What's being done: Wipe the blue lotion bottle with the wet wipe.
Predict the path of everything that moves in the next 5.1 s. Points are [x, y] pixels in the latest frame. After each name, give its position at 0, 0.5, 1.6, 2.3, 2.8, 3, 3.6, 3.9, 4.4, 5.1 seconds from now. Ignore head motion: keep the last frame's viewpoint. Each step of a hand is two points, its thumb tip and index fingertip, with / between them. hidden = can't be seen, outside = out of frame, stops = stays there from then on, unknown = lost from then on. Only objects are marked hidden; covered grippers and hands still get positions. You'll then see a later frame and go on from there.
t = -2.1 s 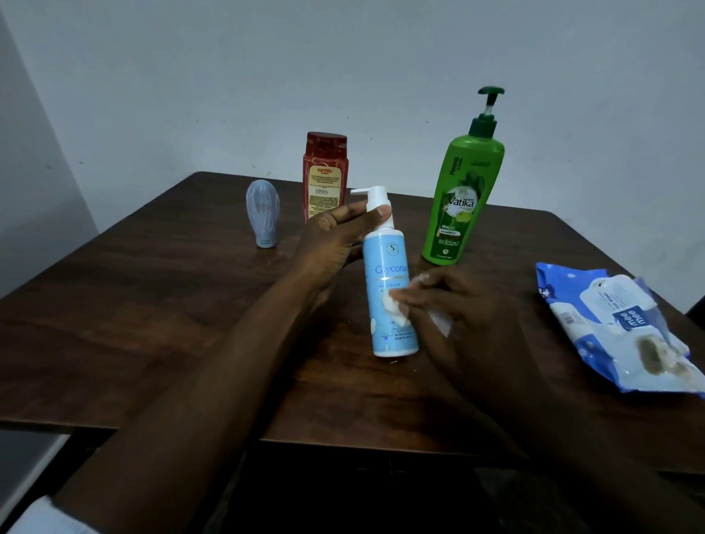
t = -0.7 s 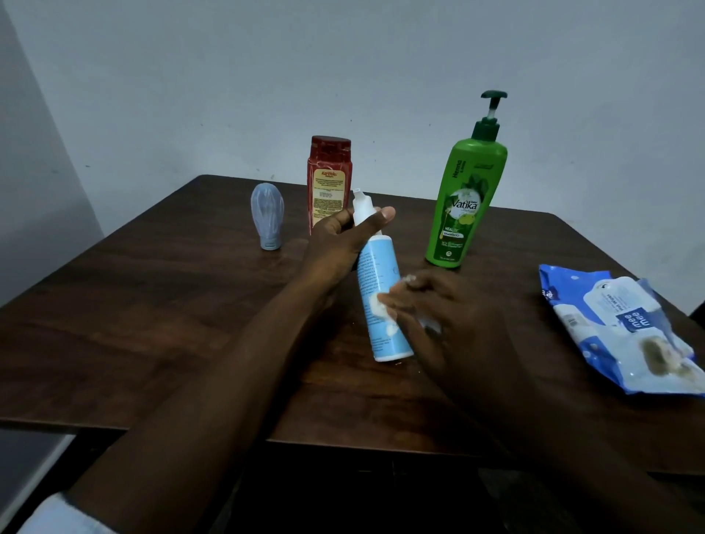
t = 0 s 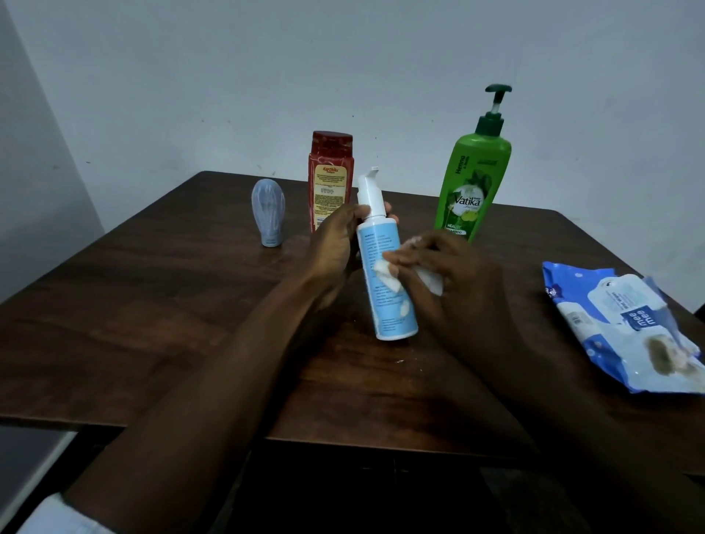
blue lotion pump bottle: [384, 268] [379, 276] [380, 279] [395, 237] [402, 238] [390, 239] [394, 249] [411, 232] [422, 272] [404, 285]
white wet wipe: [392, 274] [379, 302] [384, 315] [477, 255] [497, 232] [445, 234] [455, 255] [415, 297] [428, 224] [427, 239]
left hand: [365, 213]/[388, 217] [386, 216]/[383, 227] [387, 211]/[377, 223] [369, 209]/[373, 211] [373, 215]/[374, 215] [366, 215]/[373, 219] [359, 196]/[369, 200] [385, 181]/[390, 173] [411, 204]/[429, 171] [406, 217]/[401, 194]
right hand: [395, 266]/[392, 249] [393, 304]/[383, 288] [399, 312]/[391, 297] [472, 256]/[481, 230] [506, 229]/[512, 198] [470, 240]/[463, 212] [482, 268]/[461, 240] [437, 313]/[429, 290] [430, 227]/[432, 200] [428, 234]/[432, 222]

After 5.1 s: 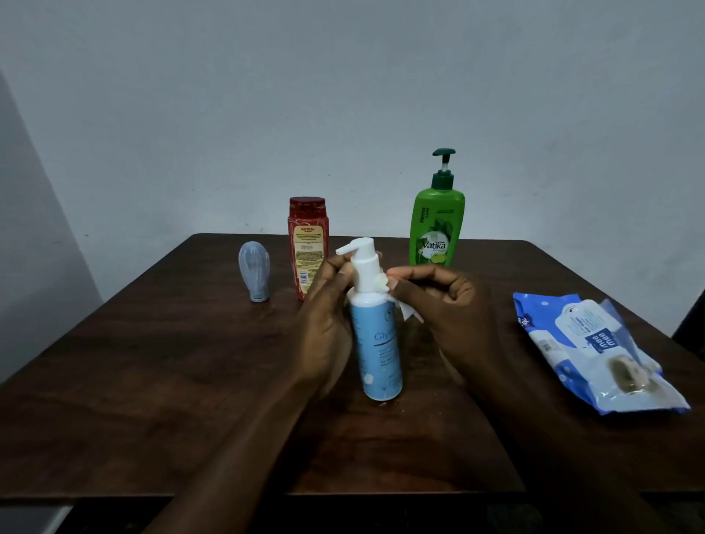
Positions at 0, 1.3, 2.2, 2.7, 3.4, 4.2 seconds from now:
blue lotion pump bottle: [374, 333] [369, 323] [378, 322] [388, 316] [369, 304] [373, 304]
white wet wipe: [391, 290] [397, 286] [387, 274] [409, 232] [432, 236] [411, 250]
left hand: [368, 273]/[365, 252] [350, 306]/[362, 287] [414, 321]/[371, 294] [420, 326]/[377, 294] [387, 304]/[371, 265] [367, 294]/[381, 271]
right hand: [392, 285]/[393, 274] [399, 275]/[397, 262] [390, 281]/[391, 263] [417, 226]/[419, 221] [433, 220]/[410, 214] [403, 245]/[404, 215]

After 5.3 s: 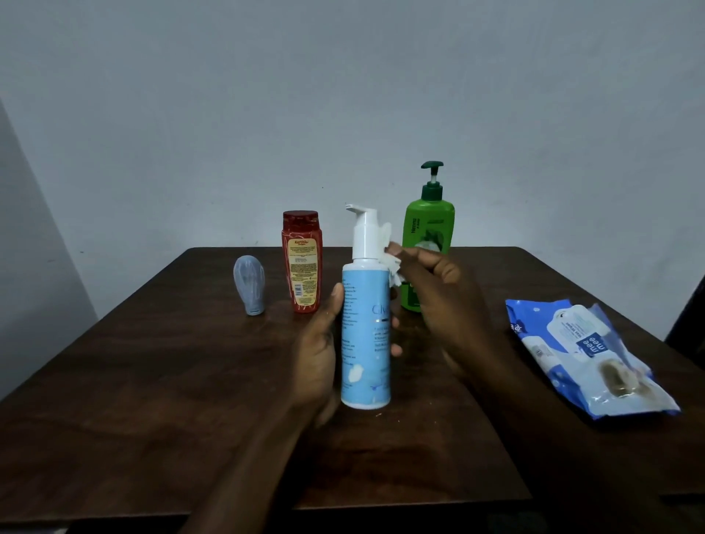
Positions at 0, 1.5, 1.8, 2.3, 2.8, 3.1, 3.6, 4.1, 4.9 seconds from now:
blue lotion pump bottle: [366, 319] [349, 313] [344, 315] [343, 312] [345, 307] [347, 310] [352, 306] [364, 300] [368, 276]
white wet wipe: [390, 259] [346, 293] [366, 370] [369, 316] [333, 354] [404, 338] [393, 365] [381, 273] [377, 301]
left hand: [346, 290]/[395, 300] [332, 286]/[370, 288] [326, 288]/[367, 279] [322, 269]/[361, 279] [317, 278]/[358, 298] [309, 271]/[349, 278] [329, 260]/[360, 276] [341, 257]/[361, 254] [350, 259]/[366, 241]
right hand: [391, 248]/[379, 257] [353, 293]/[355, 277] [375, 368]/[364, 346] [375, 318]/[377, 313] [345, 359]/[342, 332] [404, 339]/[399, 324] [393, 359]/[385, 348] [394, 280]/[394, 264] [373, 295]/[381, 293]

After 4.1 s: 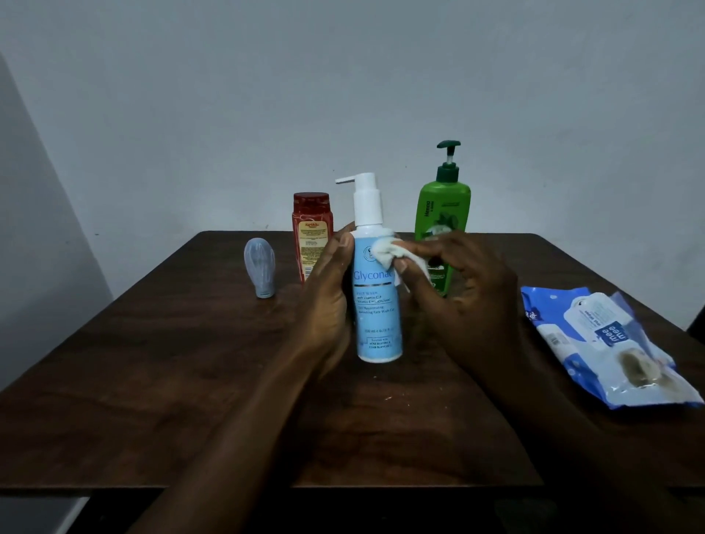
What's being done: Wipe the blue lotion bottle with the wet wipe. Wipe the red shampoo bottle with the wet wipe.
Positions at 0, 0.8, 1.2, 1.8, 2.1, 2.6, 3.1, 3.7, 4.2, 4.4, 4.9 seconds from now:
blue lotion pump bottle: [376, 282] [387, 254] [377, 244] [363, 237] stops
red shampoo bottle: [313, 239] [313, 239] [313, 239] [313, 239] [313, 239] [313, 239] [314, 249] [343, 320] [361, 326] stops
white wet wipe: [393, 254] [388, 285] [383, 275] [382, 275] [385, 274] [385, 276] [383, 277] [403, 272] [363, 254] [363, 253] [377, 257]
left hand: [353, 238]/[373, 236] [362, 242]/[377, 224] [359, 229]/[374, 215] [357, 222]/[358, 202] [354, 213]/[355, 191] [318, 196]/[308, 166] [319, 224]/[313, 207] [334, 257]/[335, 256] [309, 244]/[357, 252] [299, 253]/[358, 255] [288, 252]/[356, 251]
right hand: [407, 261]/[408, 245] [384, 279]/[392, 277] [379, 269]/[384, 267] [383, 269]/[386, 262] [386, 270]/[390, 264] [384, 273]/[388, 267] [384, 275]/[389, 267] [410, 263]/[412, 252] [377, 250]/[376, 232] [376, 258]/[376, 239] [383, 259]/[383, 247]

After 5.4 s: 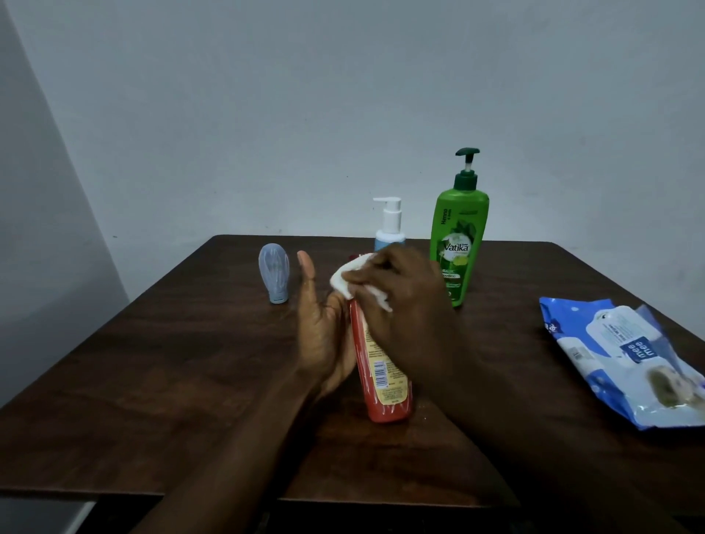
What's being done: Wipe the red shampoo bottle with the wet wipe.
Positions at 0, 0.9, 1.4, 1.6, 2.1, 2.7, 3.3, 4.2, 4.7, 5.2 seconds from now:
red shampoo bottle: [378, 347] [372, 341] [363, 343] [361, 345] [361, 346] [357, 351] [359, 344] [365, 352] [381, 356] [382, 359]
white wet wipe: [352, 280] [396, 351] [365, 311] [371, 373] [369, 335] [347, 310] [361, 377] [391, 390] [381, 280] [407, 376]
left hand: [315, 254]/[380, 264] [340, 270]/[389, 278] [340, 271]/[380, 277] [337, 273]/[389, 277] [337, 273]/[383, 277] [321, 267]/[378, 275] [345, 275]/[383, 277] [359, 279]/[366, 260] [365, 281]/[372, 255] [367, 283]/[373, 259]
right hand: [360, 286]/[351, 273] [400, 363]/[392, 345] [379, 316]/[370, 299] [382, 382]/[372, 365] [379, 338]/[369, 324] [363, 316]/[349, 303] [371, 384]/[357, 372] [399, 407]/[386, 383] [393, 274]/[382, 263] [423, 385]/[407, 369]

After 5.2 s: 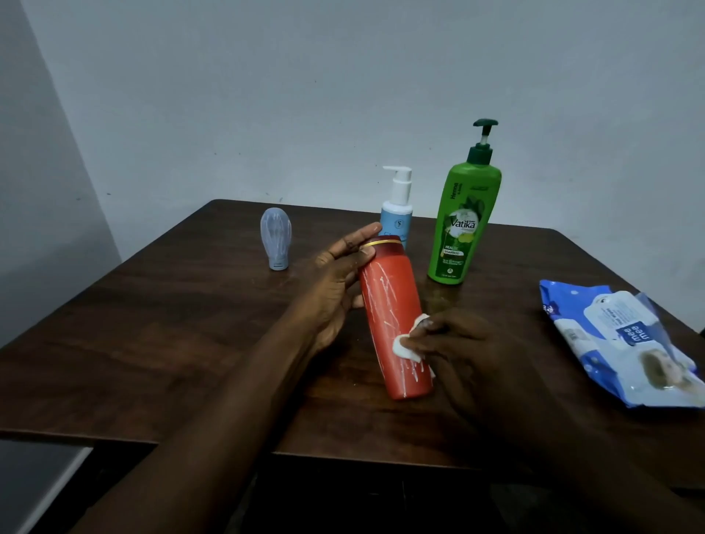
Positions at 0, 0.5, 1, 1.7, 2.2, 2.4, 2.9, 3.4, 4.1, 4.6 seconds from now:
red shampoo bottle: [395, 317] [393, 320] [391, 318] [391, 311] [388, 330] [387, 306] [388, 317] [381, 317] [369, 314] [364, 308]
white wet wipe: [409, 344] [384, 259] [407, 349] [387, 341] [365, 275] [372, 338] [388, 277] [391, 377] [394, 347] [390, 340]
left hand: [374, 251]/[381, 227] [369, 251]/[376, 227] [374, 251]/[379, 233] [369, 248]/[384, 230] [366, 251]/[383, 229] [368, 247]/[385, 229] [363, 246]/[380, 229] [360, 245]/[378, 233] [348, 243]/[368, 235] [341, 238]/[360, 228]
right hand: [425, 353]/[409, 337] [399, 263]/[385, 251] [421, 355]/[405, 340] [404, 351]/[386, 332] [380, 279]/[360, 271] [390, 359]/[362, 353] [400, 276]/[383, 263] [406, 385]/[385, 376] [408, 355]/[389, 348] [404, 347]/[385, 340]

